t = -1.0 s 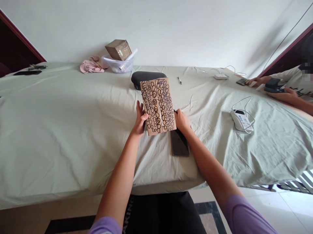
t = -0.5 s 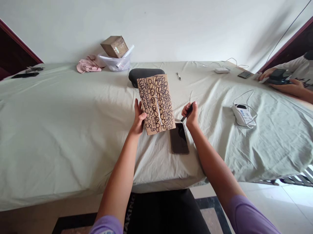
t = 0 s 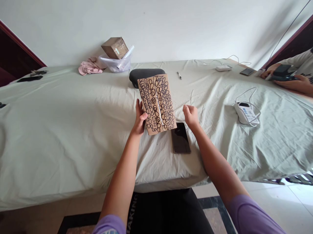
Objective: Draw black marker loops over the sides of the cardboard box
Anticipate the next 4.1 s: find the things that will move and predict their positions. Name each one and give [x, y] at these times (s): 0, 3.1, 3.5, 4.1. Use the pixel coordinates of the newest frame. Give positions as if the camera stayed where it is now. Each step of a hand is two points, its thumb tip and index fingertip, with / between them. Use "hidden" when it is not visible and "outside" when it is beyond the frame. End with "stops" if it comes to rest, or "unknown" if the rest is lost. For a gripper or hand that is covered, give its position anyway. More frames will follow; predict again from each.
cardboard box with black loops: [157, 104] [157, 105] [167, 100] [160, 103]
left hand: [146, 113]/[139, 96] [140, 112]/[141, 102] [147, 116]/[146, 98] [154, 114]/[147, 101]
right hand: [183, 105]/[188, 114] [163, 125]/[176, 95] unknown

